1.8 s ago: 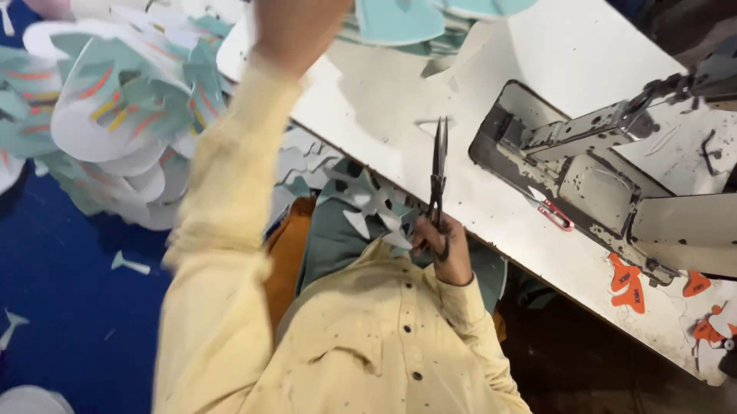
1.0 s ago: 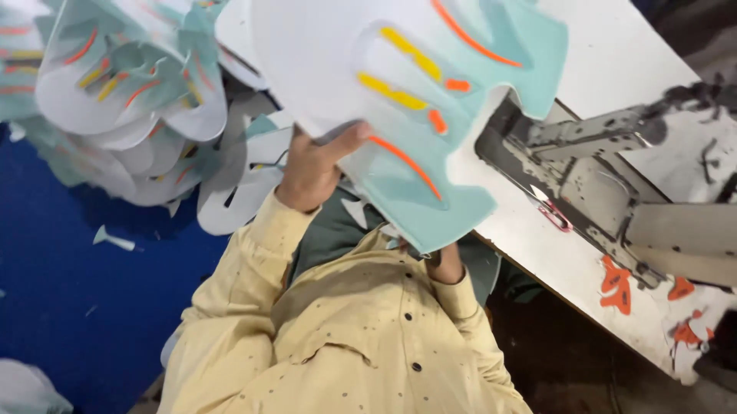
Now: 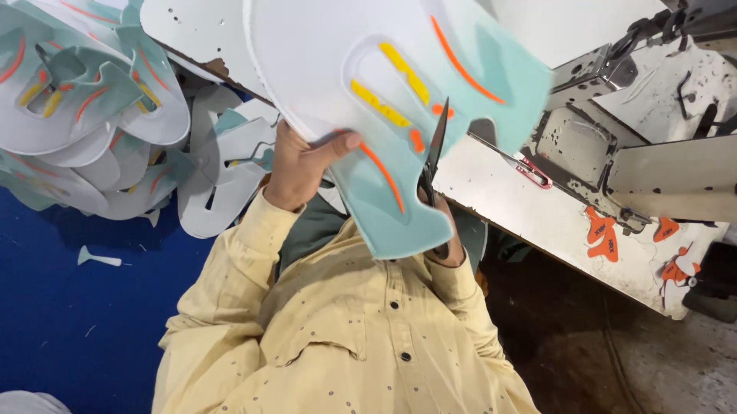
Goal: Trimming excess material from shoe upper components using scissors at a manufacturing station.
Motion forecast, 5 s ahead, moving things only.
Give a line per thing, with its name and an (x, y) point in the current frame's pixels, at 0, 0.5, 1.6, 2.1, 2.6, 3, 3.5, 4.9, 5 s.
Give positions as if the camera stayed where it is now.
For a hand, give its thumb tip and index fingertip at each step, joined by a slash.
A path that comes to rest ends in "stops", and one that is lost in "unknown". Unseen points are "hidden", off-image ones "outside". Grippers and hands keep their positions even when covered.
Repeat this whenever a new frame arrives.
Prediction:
black scissors: (428, 175) (422, 176) (418, 172) (420, 171) (418, 176) (417, 175) (416, 173) (427, 122) (422, 118)
white and mint shoe upper: (391, 92) (411, 102) (414, 109) (417, 128) (415, 128) (415, 133) (409, 143) (442, 132) (448, 121)
left hand: (355, 137)/(352, 121) (348, 104)/(331, 50) (363, 110)/(357, 67) (370, 116)/(371, 77) (368, 111)/(364, 78) (370, 125)/(368, 86) (371, 134)/(372, 98) (375, 131)/(368, 89) (371, 135)/(365, 92)
right hand: (413, 202)/(405, 183) (410, 221)/(405, 211) (403, 209)/(409, 218) (403, 212)/(399, 213) (400, 214)/(398, 216) (399, 215)/(398, 218) (400, 214)/(401, 220) (400, 194)/(397, 189) (400, 199)/(398, 197)

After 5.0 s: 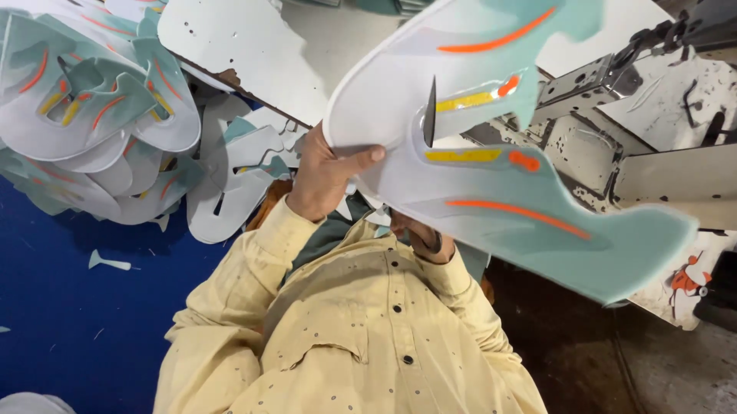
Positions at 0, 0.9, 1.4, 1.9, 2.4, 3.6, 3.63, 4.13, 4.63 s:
black scissors: (430, 132) (438, 136) (439, 150) (436, 162) (433, 174) (414, 159) (413, 159) (407, 170) (469, 178)
white and mint shoe upper: (455, 138) (454, 115) (446, 134) (440, 150) (431, 180) (384, 196) (384, 195) (45, 90) (71, 122)
left hand: (380, 150)/(375, 109) (404, 156)/(403, 120) (406, 146)/(407, 124) (401, 159)/(405, 148) (395, 175)/(401, 157) (357, 173)/(366, 149) (356, 174)/(365, 151) outside outside
right hand: (406, 211)/(404, 209) (425, 223)/(419, 218) (449, 240)/(439, 230) (445, 222)/(428, 207) (449, 213)/(424, 194) (415, 206)/(411, 188) (413, 206)/(410, 188) (397, 209)/(401, 219) (447, 210)/(442, 222)

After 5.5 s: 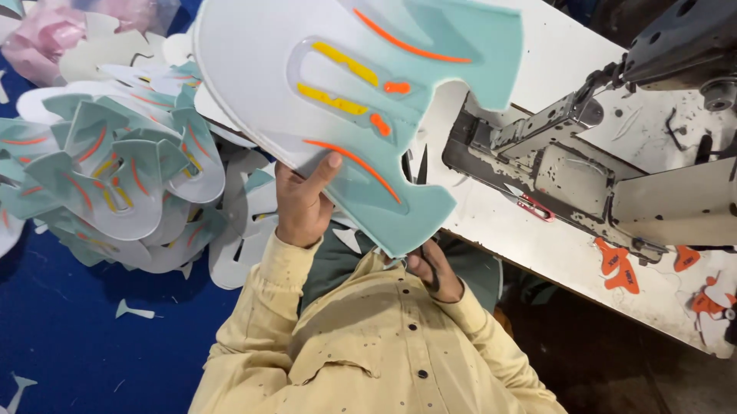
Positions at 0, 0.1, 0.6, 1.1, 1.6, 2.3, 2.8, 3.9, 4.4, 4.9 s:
black scissors: (424, 213) (418, 221) (419, 193) (421, 201) (421, 207) (419, 214) (419, 212) (412, 215) (424, 204) (430, 170)
white and mint shoe upper: (343, 85) (344, 91) (365, 111) (387, 118) (400, 135) (412, 155) (409, 158) (403, 183) (409, 191) (434, 178)
left hand: (334, 159)/(325, 135) (337, 165)/(330, 144) (354, 175)/(355, 156) (353, 169)/(359, 158) (352, 158)/(345, 138) (364, 174)/(362, 163) (365, 181)/(366, 170) (372, 179)/(369, 144) (376, 165)/(374, 138) (371, 174)/(367, 144)
right hand: (409, 255)/(393, 240) (405, 259)/(395, 240) (405, 251)/(403, 241) (405, 245)/(400, 242) (413, 249)/(417, 252) (408, 248)/(411, 250) (407, 247)/(412, 253) (398, 250)/(394, 248) (400, 247)/(397, 229) (413, 255)/(399, 251)

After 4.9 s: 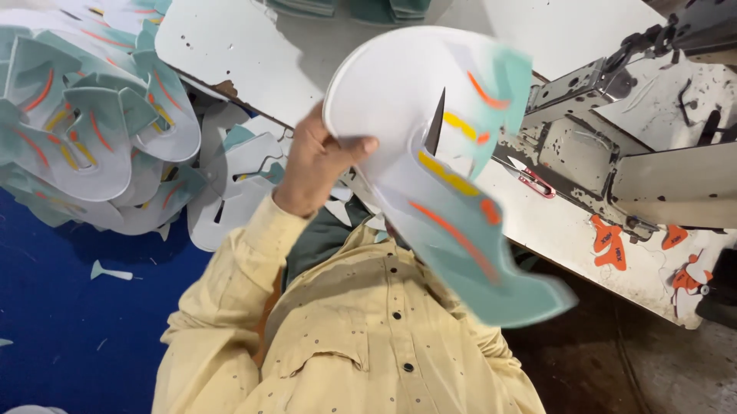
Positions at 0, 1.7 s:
white and mint shoe upper: (443, 155) (441, 135)
left hand: (374, 147)/(370, 112) (395, 156)/(394, 147)

